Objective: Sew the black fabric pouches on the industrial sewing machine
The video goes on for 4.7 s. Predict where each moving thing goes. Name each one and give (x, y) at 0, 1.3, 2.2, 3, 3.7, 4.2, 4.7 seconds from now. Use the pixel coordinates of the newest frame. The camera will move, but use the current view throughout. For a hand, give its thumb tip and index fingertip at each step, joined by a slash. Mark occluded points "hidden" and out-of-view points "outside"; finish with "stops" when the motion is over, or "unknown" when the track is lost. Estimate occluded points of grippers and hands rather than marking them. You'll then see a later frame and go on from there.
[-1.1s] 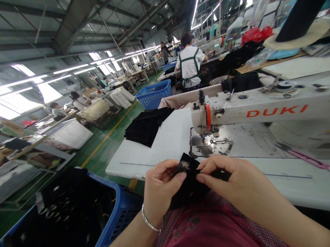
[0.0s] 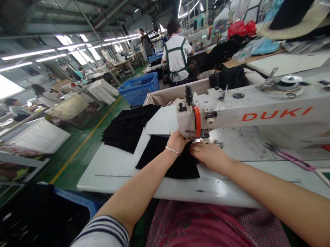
black fabric zipper pouch: (169, 161) (173, 161) (172, 157) (172, 158) (169, 157) (171, 151) (171, 151)
left hand: (189, 138)/(188, 135) (189, 149)/(195, 146) (185, 170)/(193, 159) (192, 176)/(201, 168) (197, 160)/(200, 152) (192, 168)/(197, 165) (194, 174)/(200, 172)
right hand: (197, 155)/(191, 155) (200, 158)/(196, 159) (203, 148)/(205, 148) (206, 187)/(205, 190) (205, 183)/(198, 178) (208, 178)/(209, 178) (204, 179)/(201, 179)

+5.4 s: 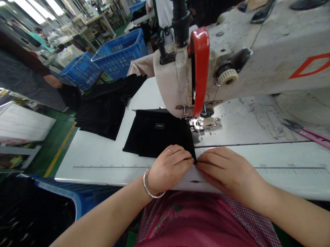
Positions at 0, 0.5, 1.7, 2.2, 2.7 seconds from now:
black fabric zipper pouch: (159, 137) (158, 134) (155, 109) (161, 108) (149, 123)
left hand: (190, 165)/(196, 164) (189, 160)/(193, 159) (184, 124)/(187, 124) (186, 128)/(191, 121) (174, 130)/(177, 130)
right hand: (203, 171)/(196, 169) (202, 172)/(192, 163) (194, 142)/(188, 134) unknown

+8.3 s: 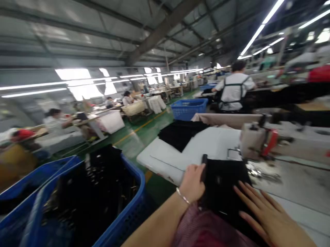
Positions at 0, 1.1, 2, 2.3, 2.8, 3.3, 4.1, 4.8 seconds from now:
black fabric zipper pouch: (227, 189) (231, 189) (227, 189) (228, 186) (229, 182) (229, 181) (226, 181) (227, 170)
left hand: (204, 185)/(207, 165) (232, 216)/(248, 214) (245, 188)/(253, 181) (246, 188)/(251, 179) (242, 212)/(253, 206) (248, 227)/(259, 229) (246, 230)/(252, 233) (249, 209)/(256, 212)
right hand: (243, 216)/(236, 193) outside (256, 215)/(248, 196) (259, 213)/(248, 194) (261, 231)/(253, 240) (255, 233)/(250, 238) (259, 243)/outside (267, 225)/(255, 213)

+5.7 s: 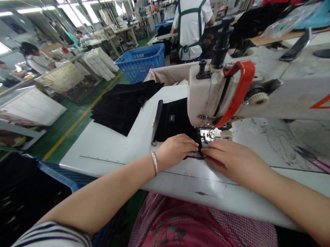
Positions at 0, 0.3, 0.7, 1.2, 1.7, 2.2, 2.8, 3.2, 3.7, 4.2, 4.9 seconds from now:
black fabric zipper pouch: (178, 123) (177, 115) (177, 111) (173, 115) (160, 139) (173, 174) (172, 158) (172, 155) (171, 135) (171, 127) (173, 125)
left hand: (192, 149)/(200, 151) (192, 138)/(199, 140) (191, 132)/(197, 134) (190, 137)/(198, 134) (191, 144)/(197, 140) (193, 153)/(203, 144) (206, 196)/(211, 176) (205, 194)/(208, 176) (197, 161)/(202, 154) (196, 149)/(199, 143) (198, 147)/(200, 148)
right hand: (208, 158)/(202, 154) (208, 150)/(203, 143) (208, 148)/(203, 144) (213, 143)/(207, 139) (219, 146)/(218, 144) (212, 152)/(204, 148) (221, 185)/(226, 197) (215, 166)/(203, 164) (214, 157)/(201, 153) (216, 146)/(210, 143) (208, 152)/(204, 151)

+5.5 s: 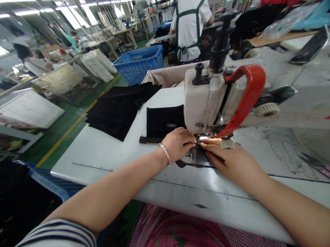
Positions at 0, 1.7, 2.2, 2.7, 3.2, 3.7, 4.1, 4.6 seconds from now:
black fabric zipper pouch: (169, 124) (136, 182) (39, 239) hidden hidden hidden hidden hidden
black fabric zipper pouch: hidden (120, 106) (120, 106) (120, 106) (119, 107) (147, 170) (149, 172) (163, 201)
left hand: (196, 144)/(198, 144) (135, 211)/(144, 193) (32, 226)/(25, 222) (122, 133)/(120, 125) (125, 117)/(122, 114) (162, 182)/(168, 161) (157, 141)/(156, 127) (159, 197)/(161, 186)

